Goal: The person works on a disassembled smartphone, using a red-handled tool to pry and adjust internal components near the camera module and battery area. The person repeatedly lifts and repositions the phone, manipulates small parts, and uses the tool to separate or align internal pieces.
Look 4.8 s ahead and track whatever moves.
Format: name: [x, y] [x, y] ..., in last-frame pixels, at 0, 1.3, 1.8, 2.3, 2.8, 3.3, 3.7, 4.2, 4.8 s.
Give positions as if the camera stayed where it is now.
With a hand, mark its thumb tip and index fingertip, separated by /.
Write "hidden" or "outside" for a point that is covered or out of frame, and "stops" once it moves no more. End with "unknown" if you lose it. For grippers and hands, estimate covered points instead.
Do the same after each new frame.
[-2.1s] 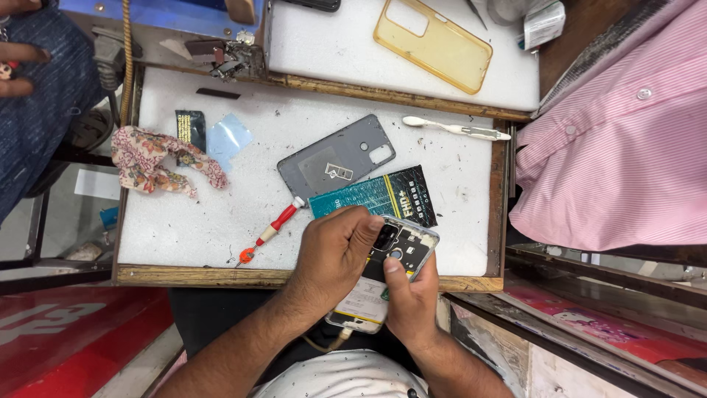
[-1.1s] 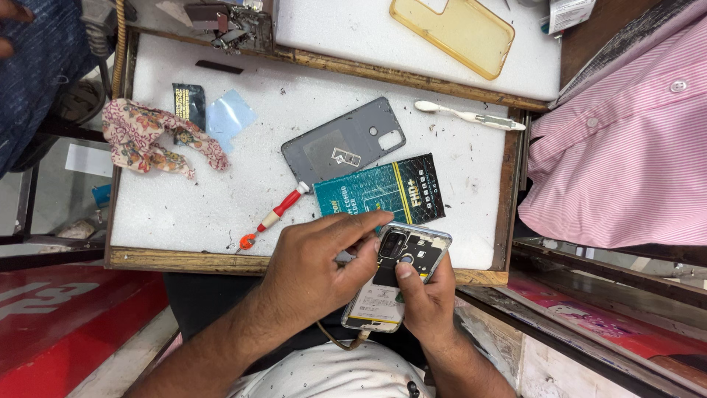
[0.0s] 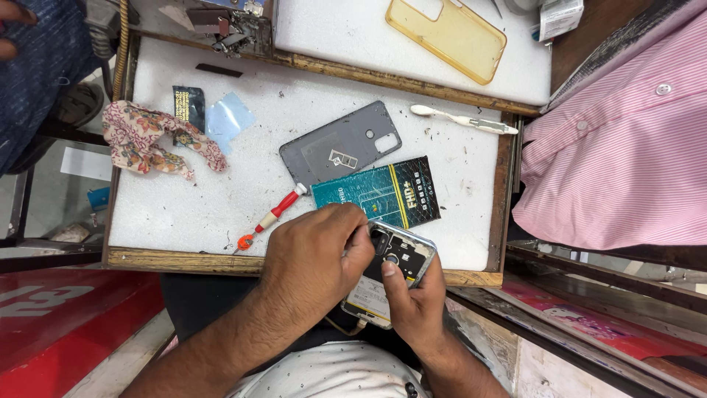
opened smartphone with exposed battery: [386, 274] [392, 273] [400, 247] [383, 250] [360, 227] [361, 219] [359, 224] [359, 224] [367, 224]
red-handled screwdriver: [272, 216] [272, 216] [272, 216] [272, 216] [274, 203] [277, 190] [279, 180] [291, 139] [347, 221]
gold braided charging cable: [344, 331] [364, 348] hidden hidden hidden hidden hidden [259, 231] [259, 231]
left hand: [364, 232]/[354, 229] [367, 228]/[358, 227] [360, 249]/[350, 251] [374, 259]/[366, 239] [360, 223]/[359, 203] [329, 223]/[321, 188] [273, 201]/[267, 181] [301, 169]/[284, 135] [356, 243]/[338, 194]
right hand: [390, 266]/[396, 249] [393, 257]/[404, 233] [424, 230]/[427, 201] [420, 239]/[416, 210] [429, 225]/[428, 202] [440, 211]/[439, 183] [430, 215]/[427, 195] [437, 209]/[429, 198] [429, 220]/[426, 201]

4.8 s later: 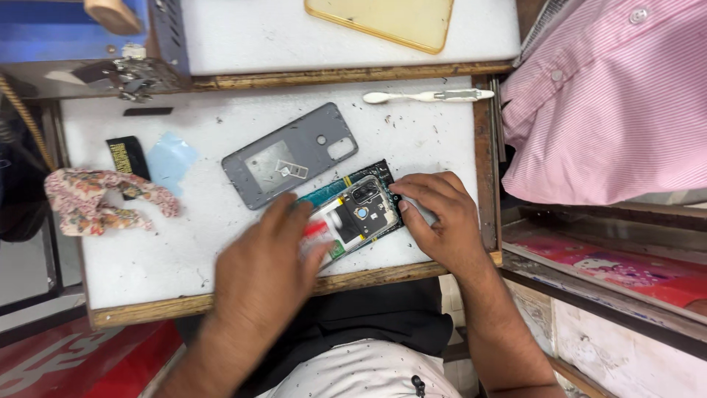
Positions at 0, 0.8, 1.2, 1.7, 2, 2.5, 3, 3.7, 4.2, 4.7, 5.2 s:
opened smartphone with exposed battery: [337, 227] [328, 223] [321, 224] [321, 224] [321, 224] [321, 222] [325, 223] [325, 224] [325, 228] [314, 225] [326, 240]
red-handled screwdriver: [314, 230] [336, 219] [171, 166] [168, 155] [166, 149] [134, 187] stops
left hand: [332, 248]/[301, 205] [338, 258]/[326, 193] [177, 187]/[164, 157] [143, 116]/[141, 118] [150, 133]/[140, 129] [363, 231]/[368, 215] [366, 205]/[365, 190] [368, 207]/[375, 193] [367, 209]/[372, 196] [362, 209]/[369, 201] [374, 214]/[372, 209]
right hand: [404, 205]/[395, 187] [403, 219]/[398, 200] [391, 220]/[395, 193] [378, 247]/[389, 186] [375, 259]/[385, 186] [370, 259]/[376, 188] [371, 262]/[378, 191] [372, 261]/[377, 192] [369, 263]/[376, 196] [370, 253]/[374, 185] [377, 263]/[380, 198]

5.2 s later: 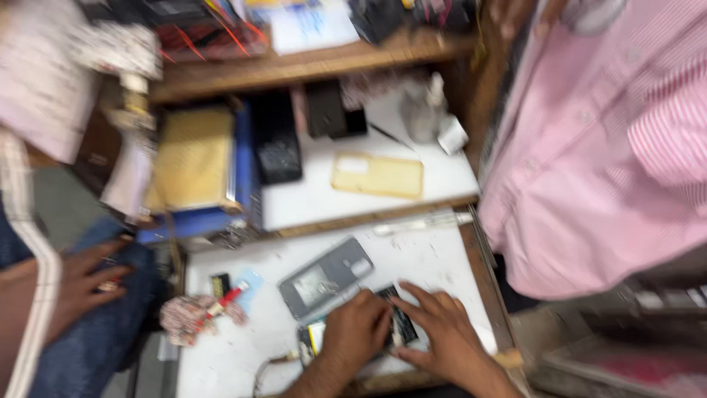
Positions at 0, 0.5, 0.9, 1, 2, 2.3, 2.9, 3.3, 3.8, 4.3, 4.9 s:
left hand: [389, 312]/[387, 309] [385, 316]/[387, 305] [384, 315]/[385, 303] [386, 315]/[386, 304] [384, 329]/[391, 316] [382, 329]/[390, 314] [382, 320]/[388, 306] [382, 321]/[387, 306] [382, 324]/[388, 309] [380, 331]/[387, 314] [383, 317]/[384, 307]
right hand: [399, 357]/[391, 298] [395, 370]/[393, 302] [394, 369]/[393, 303] [394, 368]/[392, 303] [394, 368]/[390, 303] [395, 370]/[391, 304] [393, 366]/[390, 303] [393, 368]/[390, 304] [393, 368]/[390, 304] [392, 369]/[390, 304] [392, 374]/[392, 302]

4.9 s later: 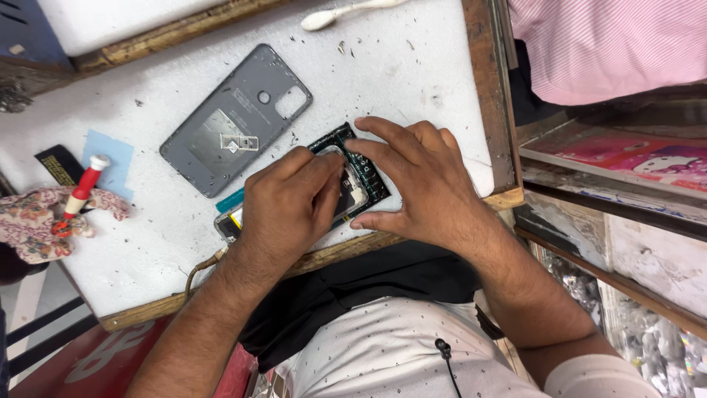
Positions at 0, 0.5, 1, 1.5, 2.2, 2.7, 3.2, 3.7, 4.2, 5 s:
left hand: [338, 172]/[339, 158] [339, 167]/[337, 155] [337, 173]/[338, 158] [337, 180]/[339, 165] [340, 189]/[344, 171] [341, 192]/[348, 175] [340, 182]/[341, 167] [341, 184]/[344, 164] [335, 186]/[340, 166] [339, 193]/[345, 171]

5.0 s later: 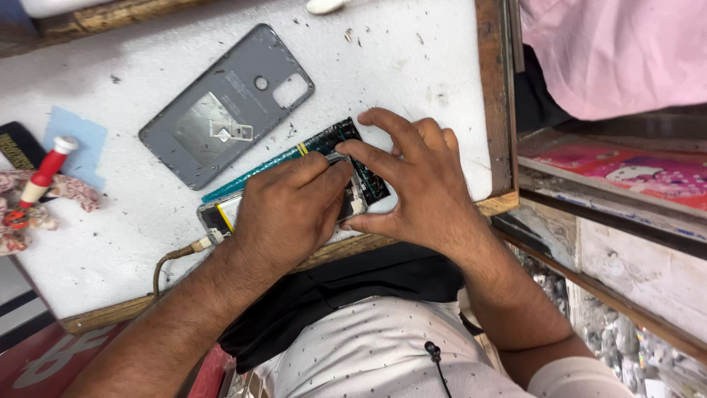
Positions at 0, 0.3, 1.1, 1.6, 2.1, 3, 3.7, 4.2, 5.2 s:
opened smartphone with exposed battery: [281, 202] [282, 202] [281, 204] [282, 202] [284, 200] [279, 185] [282, 199] stops
left hand: [339, 191]/[348, 169] [338, 192]/[347, 170] [340, 199]/[352, 179] [346, 202]/[352, 185] [345, 188]/[350, 175] [311, 195]/[308, 178] [321, 187]/[317, 166] [320, 188]/[317, 168] [343, 188]/[344, 169]
right hand: [349, 237]/[345, 152] [350, 236]/[345, 152] [350, 238]/[347, 153] [350, 230]/[346, 152] [352, 234]/[345, 146] [351, 164]/[349, 137] [355, 150]/[352, 137] [354, 159]/[348, 135] [353, 219]/[351, 140]

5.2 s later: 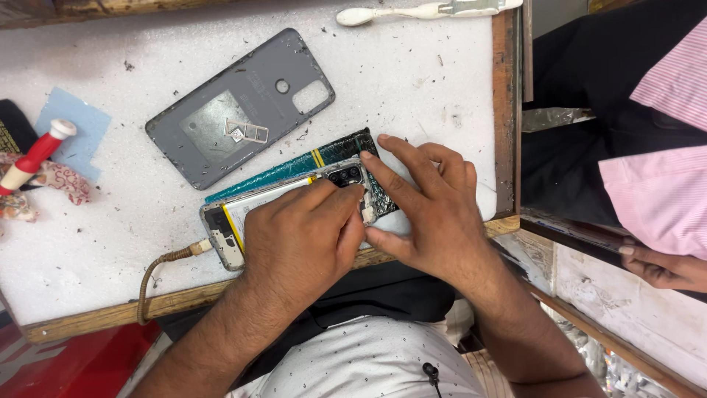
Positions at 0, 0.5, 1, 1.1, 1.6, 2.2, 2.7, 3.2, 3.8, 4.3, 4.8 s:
left hand: [357, 210]/[360, 191] [365, 219]/[368, 204] [360, 224]/[364, 211] [361, 226]/[364, 206] [368, 236]/[369, 223] [365, 241]/[372, 229] [362, 224]/[369, 208] [358, 237]/[364, 222] [363, 231]/[367, 216] [236, 256]/[237, 241] [158, 286]/[143, 285]
right hand: [360, 240]/[367, 160] [361, 235]/[365, 162] [363, 235]/[363, 162] [362, 235]/[364, 162] [361, 241]/[364, 161] [363, 241]/[365, 164] [362, 235]/[365, 160] [367, 236]/[363, 166] [361, 236]/[363, 163] [385, 222]/[391, 165] [412, 180]/[406, 174]

